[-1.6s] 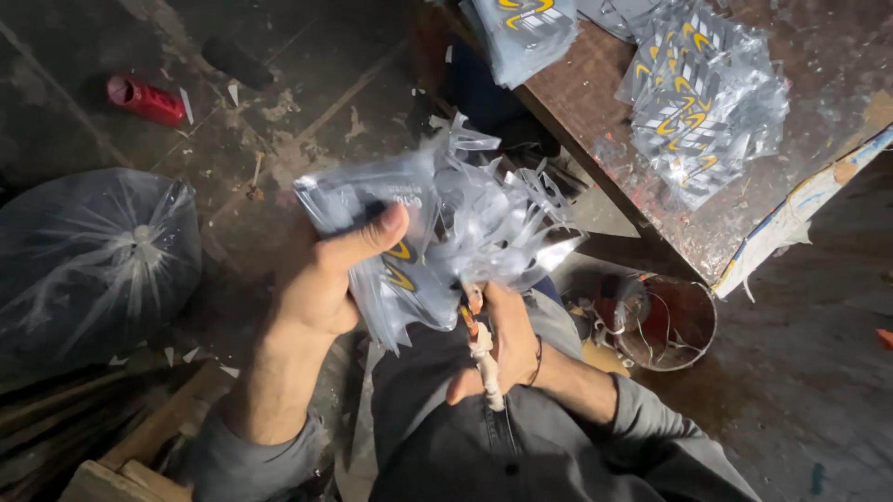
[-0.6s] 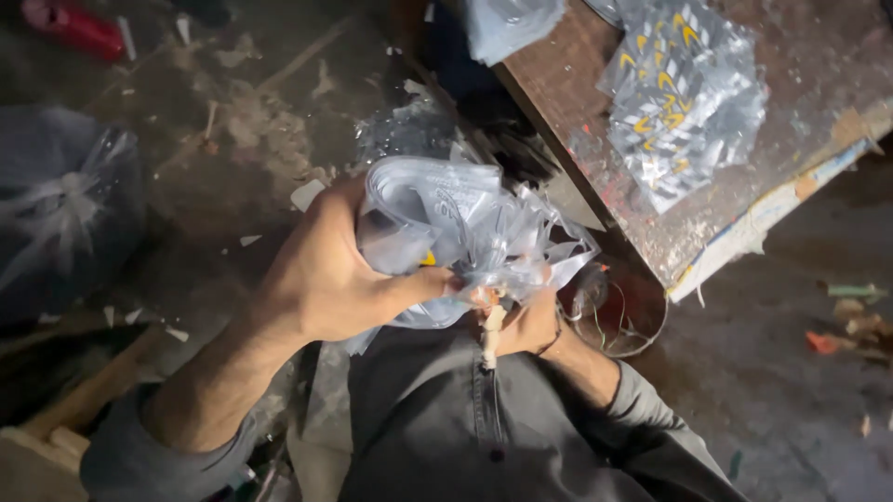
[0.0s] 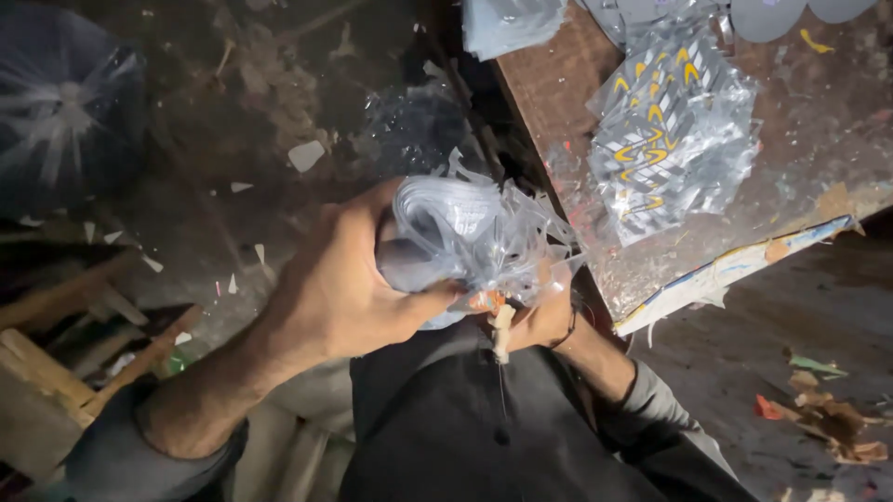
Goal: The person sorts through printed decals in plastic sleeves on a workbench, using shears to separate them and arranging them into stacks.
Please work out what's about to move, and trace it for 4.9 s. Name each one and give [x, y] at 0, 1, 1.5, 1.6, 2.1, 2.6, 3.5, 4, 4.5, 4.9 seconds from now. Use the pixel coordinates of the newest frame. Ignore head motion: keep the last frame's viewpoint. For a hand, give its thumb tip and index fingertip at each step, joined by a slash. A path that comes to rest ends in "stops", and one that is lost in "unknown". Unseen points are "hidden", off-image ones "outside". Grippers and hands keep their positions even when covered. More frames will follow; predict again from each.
orange shears with cloth-wrapped handles: [498, 301] [606, 314] [561, 340] [551, 341] [511, 319] [495, 295] [670, 264] [636, 292] [614, 307] [624, 299]
stack of grey and yellow decals: [440, 244] [505, 285] [375, 162] [379, 155] [410, 229] [408, 218] [395, 180] [427, 205] [425, 224] [433, 218]
left hand: [461, 292]/[454, 208] [531, 322]/[510, 255] [411, 148]/[382, 123] [419, 149]/[393, 125] [428, 207]/[400, 139] [438, 199]/[422, 177] [397, 164]/[393, 144] [437, 202]/[444, 173] [435, 222]/[448, 193] [454, 230]/[462, 196]
right hand: [483, 308]/[486, 268] [546, 349]/[554, 286] [592, 414]/[536, 342] [561, 416]/[499, 346] [479, 394]/[414, 343] [510, 283]/[467, 294] [618, 283]/[645, 286] [546, 373]/[570, 283] [543, 367]/[567, 301] [550, 362]/[578, 299]

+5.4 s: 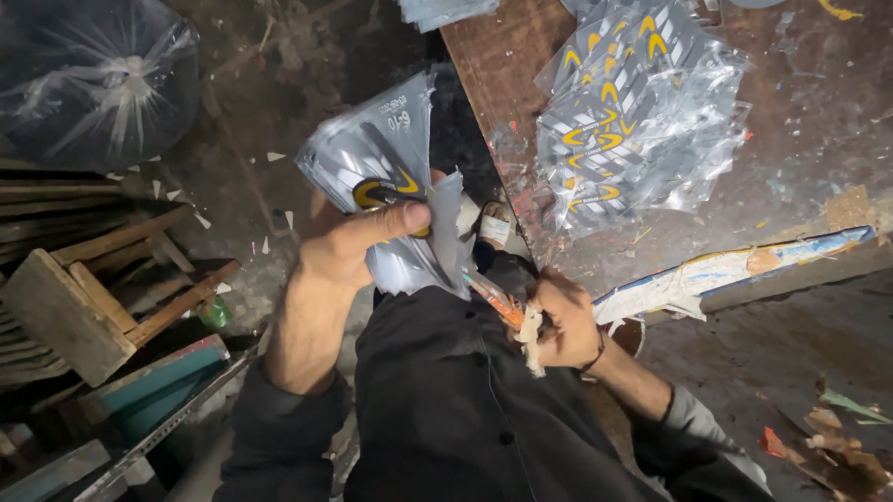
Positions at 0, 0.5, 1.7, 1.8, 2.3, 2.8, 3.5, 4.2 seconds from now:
orange shears with cloth-wrapped handles: [509, 312] [508, 312] [704, 278] stops
stack of grey and yellow decals: [386, 192] [394, 189] [489, 133] [482, 90] [471, 31] outside stops
left hand: [418, 213]/[414, 159] [419, 217]/[409, 151] [481, 122]/[495, 111] [460, 77]/[475, 64] [417, 18]/outside [465, 59]/[441, 17] [381, 78]/[342, 42] [568, 194]/[553, 163]
right hand: [509, 325]/[539, 312] [509, 329]/[534, 313] [525, 149]/[541, 140] [524, 99]/[538, 95] [528, 69]/[601, 53] [555, 154]/[631, 141] [628, 194]/[708, 206] [650, 190]/[707, 160]

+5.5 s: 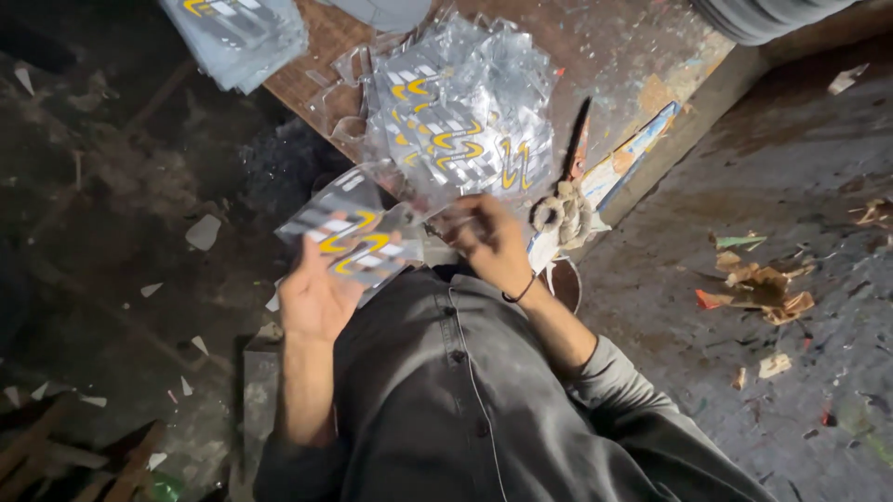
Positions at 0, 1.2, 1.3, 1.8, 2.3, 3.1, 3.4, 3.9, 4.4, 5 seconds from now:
stack of grey and yellow decals: [352, 237] [355, 262] [342, 268] [394, 246] [356, 269] [371, 292] [361, 280] [335, 253] [341, 250] [338, 263]
left hand: [310, 237]/[352, 212] [304, 267]/[389, 224] [286, 277]/[370, 226] [368, 299]/[402, 223] [320, 298]/[375, 215] [347, 319]/[422, 271] [335, 283]/[384, 240] [293, 263]/[378, 214] [337, 277]/[381, 217] [304, 286]/[380, 219]
right hand: [460, 230]/[454, 212] [398, 318]/[393, 296] [450, 223]/[460, 199] [418, 291]/[406, 265] [390, 316]/[384, 261] [441, 249]/[440, 230] [449, 237]/[470, 160] [500, 196]/[502, 174] [416, 207]/[432, 187] [492, 173]/[500, 140]

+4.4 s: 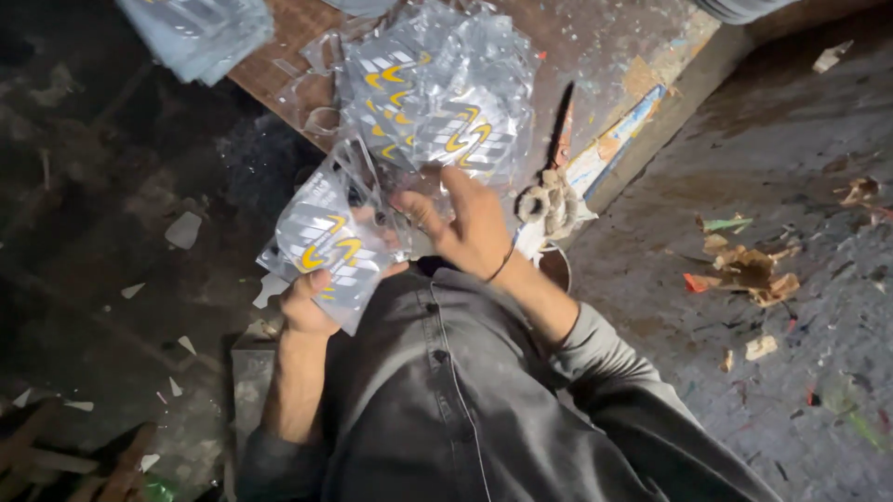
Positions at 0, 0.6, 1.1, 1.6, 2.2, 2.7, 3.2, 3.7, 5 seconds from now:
stack of grey and yellow decals: [329, 248] [327, 262] [348, 247] [453, 271] [528, 289] [403, 279] [341, 267] [374, 237] [368, 235]
left hand: [326, 276]/[369, 213] [292, 287]/[368, 216] [343, 275]/[381, 208] [571, 281]/[585, 251] [527, 269]/[546, 255] [362, 284]/[420, 245] [282, 286]/[332, 222] [390, 294]/[411, 242] [369, 280]/[386, 223]
right hand: [406, 203]/[422, 181] [482, 166]/[490, 132] [446, 180]/[462, 133] [593, 165]/[586, 146] [506, 332]/[499, 259] [425, 328]/[381, 252] [433, 196]/[463, 130] [393, 266]/[392, 256] [387, 307]/[387, 292]

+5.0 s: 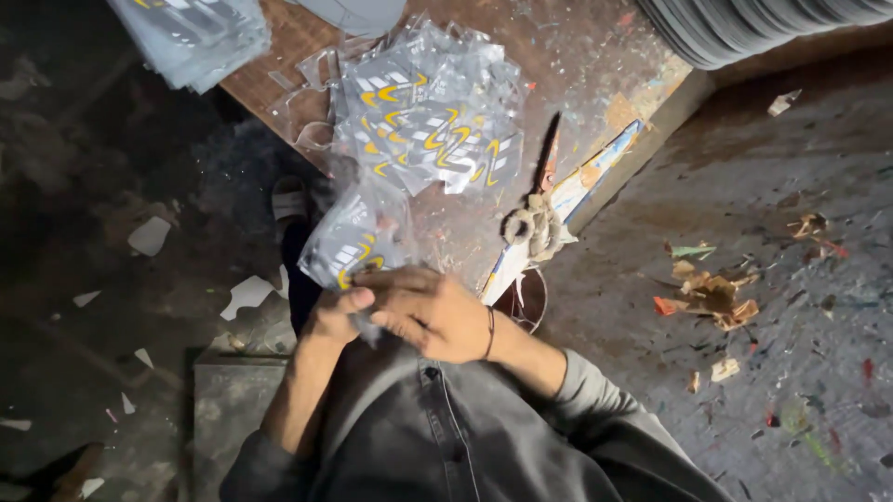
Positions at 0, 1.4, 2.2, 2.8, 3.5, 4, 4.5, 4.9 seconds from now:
orange shears with cloth-wrapped handles: [543, 190] [543, 190] [565, 206] [472, 292] [456, 294] [453, 289] [458, 295] [464, 295]
stack of grey and yellow decals: [359, 254] [423, 259] [363, 247] [372, 220] [367, 284] [385, 293] [398, 309] [409, 313]
left hand: [356, 298]/[374, 242] [412, 279]/[416, 249] [350, 232]/[351, 223] [313, 252]/[334, 211] [348, 258]/[348, 240] [370, 269]/[372, 245] [367, 294]/[392, 266] [373, 296]/[401, 272]
right hand: [378, 326]/[377, 311] [440, 275]/[452, 263] [569, 235]/[551, 231] [526, 343]/[467, 316] [449, 320]/[472, 313] [447, 307]/[462, 292] [458, 316]/[471, 301] [468, 305]/[476, 299]

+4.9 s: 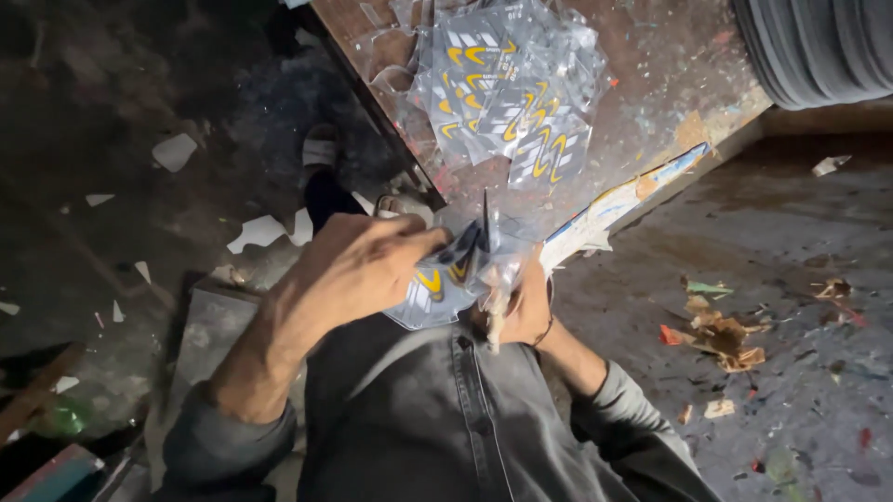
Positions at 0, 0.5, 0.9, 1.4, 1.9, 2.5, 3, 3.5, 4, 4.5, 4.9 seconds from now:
orange shears with cloth-wrapped handles: [491, 273] [574, 267] [488, 287] [473, 278] [483, 273] [480, 283] [486, 290] [535, 276] [495, 263] [478, 273] [506, 258]
stack of grey and yellow decals: [438, 276] [346, 192] [369, 167] [383, 204] [406, 250] [403, 261] [411, 273] [367, 220] [344, 203] [365, 239] [347, 216]
left hand: [405, 251]/[439, 233] [312, 173]/[324, 154] [322, 150]/[333, 122] [343, 179]/[348, 158] [378, 220]/[375, 206] [359, 233]/[379, 205] [355, 254]/[383, 222] [333, 210]/[343, 184] [297, 171]/[289, 155] [339, 208]/[352, 194] [316, 192]/[325, 178]
right hand: [489, 285]/[498, 282] [525, 296]/[537, 289] [552, 353]/[469, 308] [513, 323]/[453, 281] [437, 338]/[470, 254] [475, 277]/[489, 257] [466, 290]/[485, 256] [496, 339]/[499, 278] [487, 347]/[488, 250] [468, 355]/[467, 253] [467, 292]/[508, 284]

